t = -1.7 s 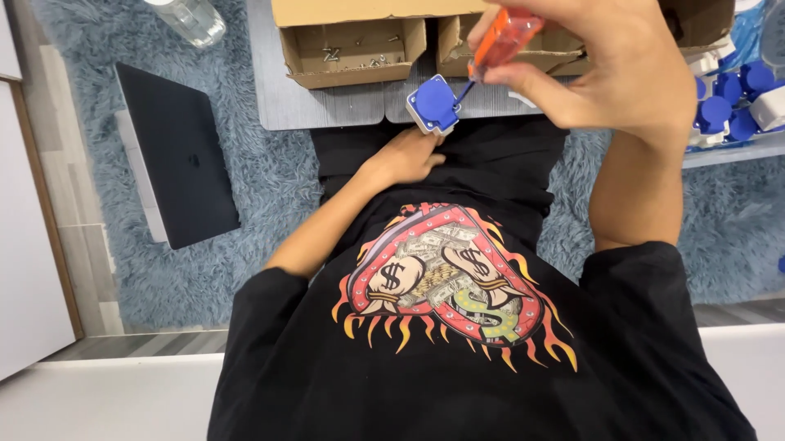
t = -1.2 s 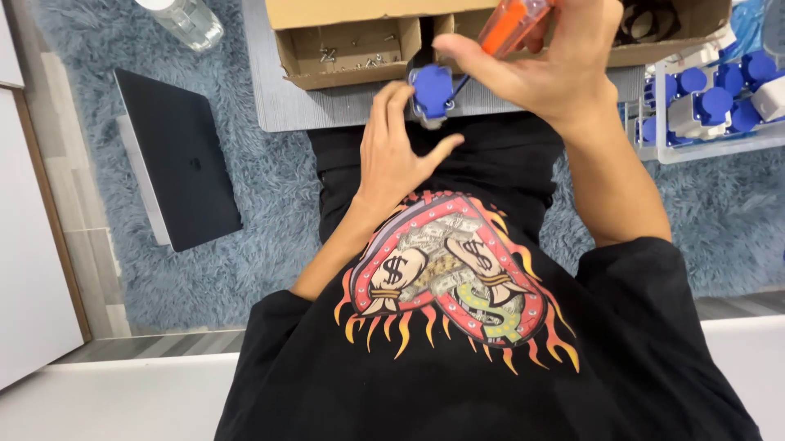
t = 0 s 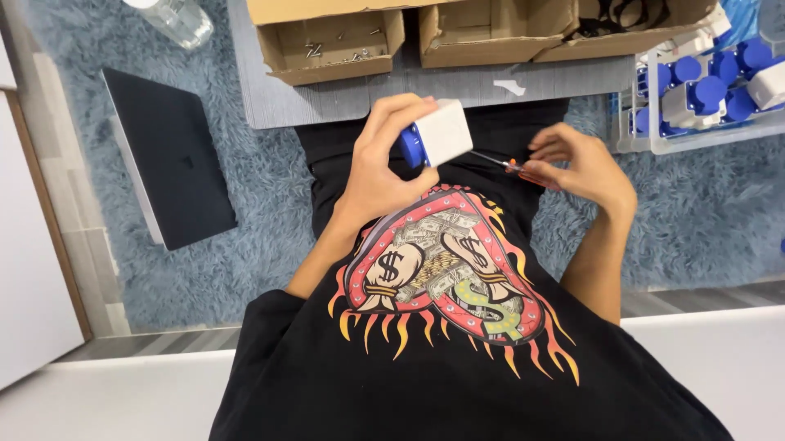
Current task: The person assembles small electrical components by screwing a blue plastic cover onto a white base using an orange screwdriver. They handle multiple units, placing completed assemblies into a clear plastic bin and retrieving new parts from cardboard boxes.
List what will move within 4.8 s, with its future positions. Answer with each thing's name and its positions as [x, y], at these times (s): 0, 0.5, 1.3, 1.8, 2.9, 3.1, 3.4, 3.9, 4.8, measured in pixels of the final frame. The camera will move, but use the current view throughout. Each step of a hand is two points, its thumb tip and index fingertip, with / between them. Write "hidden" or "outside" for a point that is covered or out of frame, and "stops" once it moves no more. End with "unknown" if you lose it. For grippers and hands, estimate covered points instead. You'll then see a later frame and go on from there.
orange-handled screwdriver: [520, 169] [570, 154] stops
assembled blue and white socket: [437, 135] [485, 140] [486, 148] [488, 145] [477, 157] [486, 150] [485, 149] [487, 151] [475, 149]
left hand: [428, 162]/[433, 107] [460, 159]/[479, 123] [467, 190]/[451, 103] [466, 185]/[463, 131] [445, 164]/[445, 111] [463, 180]/[453, 118] [468, 193]/[450, 107] [471, 190]/[454, 116] [445, 162]/[436, 104]
right hand: [531, 167]/[537, 143] [487, 149]/[476, 98] [468, 173]/[481, 109] [489, 172]/[484, 100] [466, 180]/[481, 118] [476, 198]/[484, 101] [469, 174]/[483, 109] [480, 165]/[484, 110] [471, 183]/[475, 132]

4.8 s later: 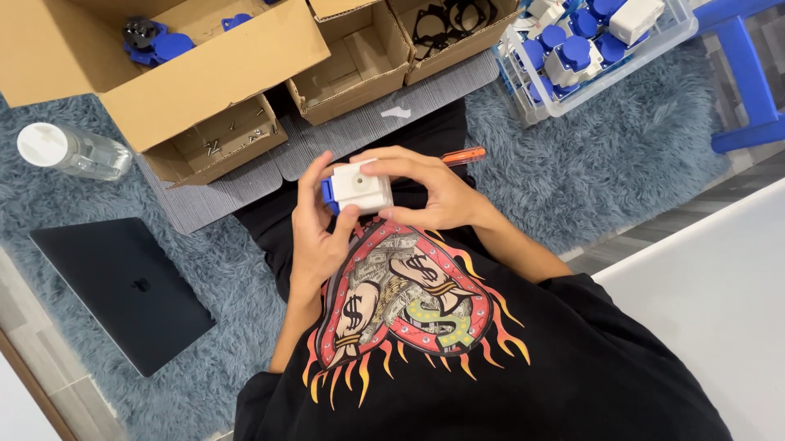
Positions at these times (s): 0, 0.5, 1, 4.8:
assembled blue and white socket: [357, 189] [363, 187] [377, 191] hidden
left hand: [352, 203]/[326, 156] [390, 223]/[339, 156] [383, 216]/[367, 184] [334, 164]/[298, 143]
right hand: [379, 214]/[360, 171] [376, 200]/[365, 149] [395, 214]/[378, 148] unknown

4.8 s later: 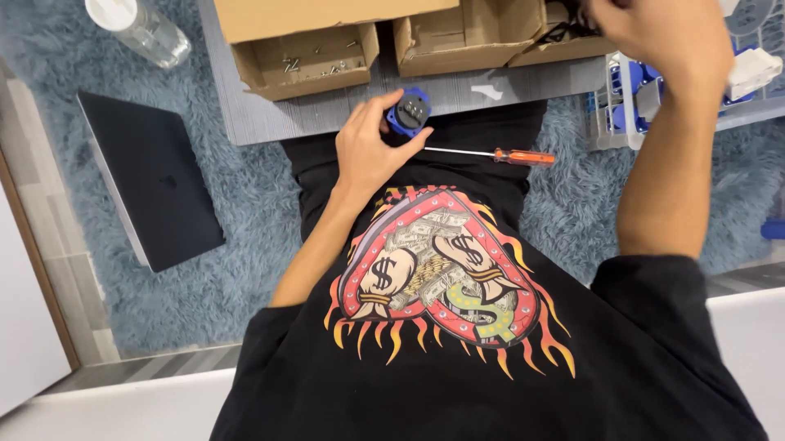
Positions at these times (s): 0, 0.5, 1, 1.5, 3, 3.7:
black rubber gasket: hidden [448, 93] [418, 108] [413, 106] [412, 110] [413, 121]
left hand: [426, 131]/[399, 97] [444, 127]/[391, 106] [406, 122]/[409, 120] [400, 113]/[404, 109] [396, 125]/[399, 130] [422, 135]/[399, 102]

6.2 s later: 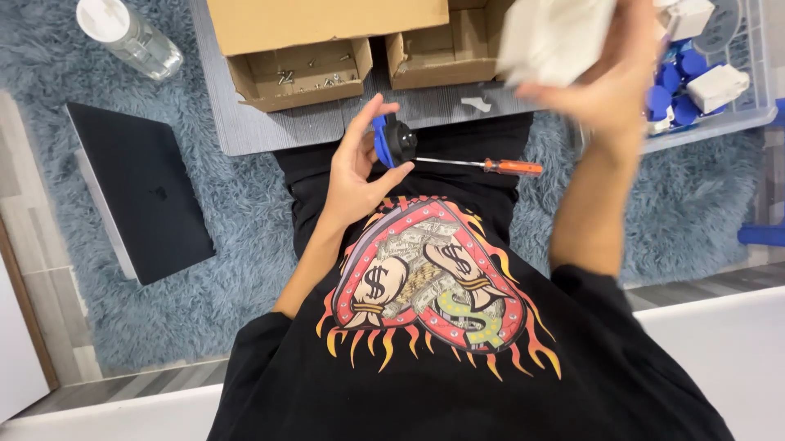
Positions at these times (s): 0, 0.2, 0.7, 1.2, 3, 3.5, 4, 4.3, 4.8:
blue socket cover with black insert: [392, 141] [380, 137] [368, 127] [415, 159] [388, 151] [385, 148] stops
black rubber gasket: [394, 141] [381, 136] [372, 127] hidden hidden hidden hidden hidden hidden
white plastic socket base: [554, 37] [461, 112] [430, 136] [435, 146] [396, 131] [398, 130] [399, 127] [396, 125] [389, 126]
small grey threaded plug: hidden hidden hidden hidden hidden hidden [472, 38] [435, 119] [418, 134]
left hand: [411, 165]/[380, 101] [398, 163]/[368, 104] [372, 147]/[354, 98] [423, 189]/[411, 138] [398, 153]/[388, 120] [391, 145]/[386, 116] [391, 144]/[387, 117] [386, 142]/[383, 115] [386, 144]/[376, 112]
right hand: [504, 108]/[560, 20] [445, 151]/[474, 75] [412, 165]/[424, 98] [409, 178]/[420, 122] [428, 64]/[426, 64] unknown

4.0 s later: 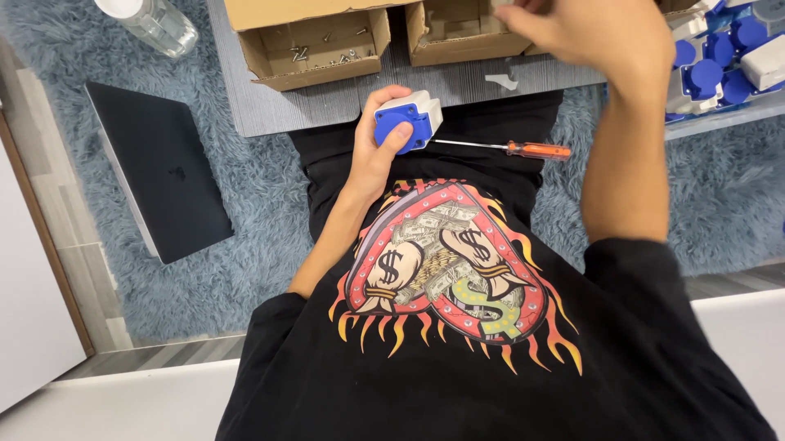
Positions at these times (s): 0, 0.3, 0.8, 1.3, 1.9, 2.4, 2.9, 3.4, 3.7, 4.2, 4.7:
orange-handled screwdriver: [519, 148] [519, 148] [519, 148] [519, 148] [519, 148] [519, 148] [519, 148] [465, 153] [483, 164] [575, 148] [373, 48]
blue socket cover with black insert: [402, 127] [398, 127] [398, 130] [403, 138] [416, 154] [428, 175] [425, 187] [411, 133] [409, 108] [412, 96] [420, 85]
white plastic socket base: [418, 108] [415, 105] [408, 107] [405, 113] [414, 125] [421, 146] [418, 159] [406, 111] [400, 113] [405, 104] [413, 96]
small grey threaded plug: [500, 7] [457, 99] [438, 115] [438, 118] [446, 126] hidden hidden hidden hidden hidden hidden
left hand: [409, 126]/[406, 97] [404, 124]/[401, 94] [404, 126]/[394, 91] [417, 142]/[400, 95] [437, 166]/[413, 109] [450, 181]/[426, 127] [446, 197]/[435, 141] [428, 141]/[411, 95] [430, 134]/[401, 86] [432, 126]/[395, 75] [436, 117]/[393, 68]
right hand: [504, 12]/[538, 20] [456, 107]/[461, 92] [441, 120]/[438, 110] [438, 124]/[439, 116] [445, 131]/[446, 119] [454, 120]/[446, 137] [466, 155]/[449, 143] [471, 153]/[478, 158] [506, 173]/[503, 146] [632, 137]/[679, 112] [458, 35]/outside

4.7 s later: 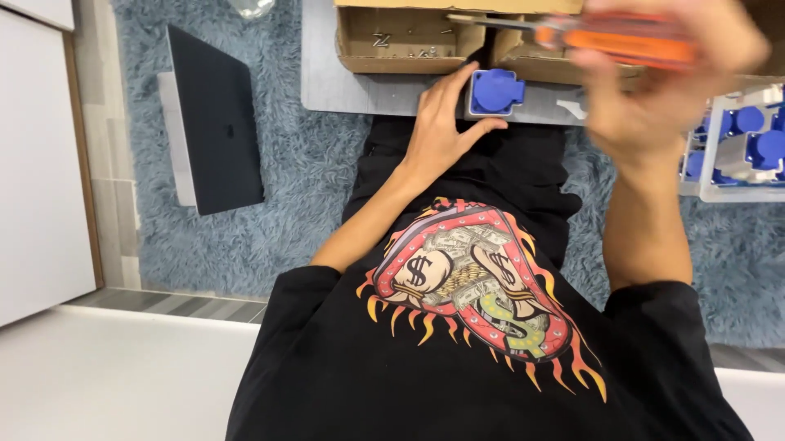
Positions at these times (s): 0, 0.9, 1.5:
orange-handled screwdriver: [577, 33] [623, 14] [675, 69]
small metal screw: hidden [463, 26] [445, 58]
left hand: [503, 125]/[474, 68] [455, 125]/[428, 84] [436, 72]/[434, 46]
right hand: [582, 46]/[662, 14] [568, 20]/outside [721, 73]/outside

